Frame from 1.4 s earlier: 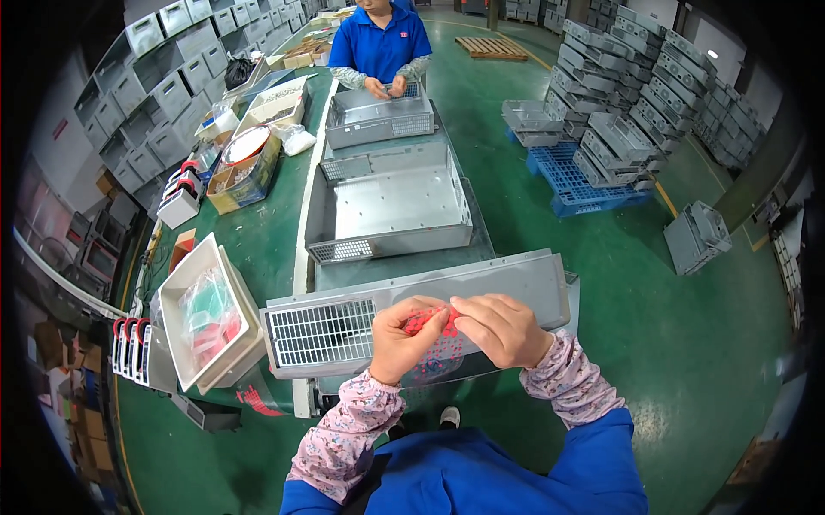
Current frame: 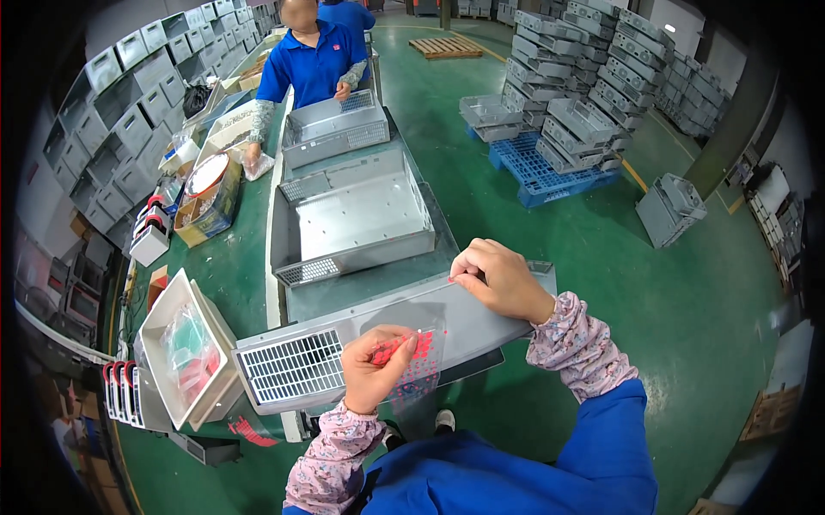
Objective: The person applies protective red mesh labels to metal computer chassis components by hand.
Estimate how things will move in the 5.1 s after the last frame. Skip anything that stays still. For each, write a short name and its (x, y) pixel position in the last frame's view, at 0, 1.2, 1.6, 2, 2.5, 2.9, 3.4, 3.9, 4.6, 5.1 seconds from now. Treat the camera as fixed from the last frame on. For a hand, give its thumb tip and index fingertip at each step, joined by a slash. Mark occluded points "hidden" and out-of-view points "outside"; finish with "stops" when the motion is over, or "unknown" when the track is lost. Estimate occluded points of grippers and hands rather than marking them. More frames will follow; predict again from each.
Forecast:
clear sheet of red stickers: (415, 357) (415, 358) (415, 359) (414, 356) (401, 334) (393, 323) (402, 340) (403, 344) (404, 345) (405, 350)
left hand: (412, 343)/(408, 346) (413, 343)/(409, 347) (414, 343)/(410, 344) (411, 337)/(409, 340) (391, 307)/(389, 312) (381, 291)/(380, 297) (399, 319)/(396, 317) (406, 323)/(402, 322) (408, 324)/(401, 328) (409, 329)/(402, 331)
right hand: (461, 278)/(463, 277) (460, 282)/(465, 281) (461, 280)/(465, 274) (457, 272)/(457, 269) (452, 274)/(445, 263) (510, 380)/(500, 374) (437, 318)/(437, 303) (437, 315)/(427, 307) (434, 323)/(428, 313) (441, 334)/(436, 324)

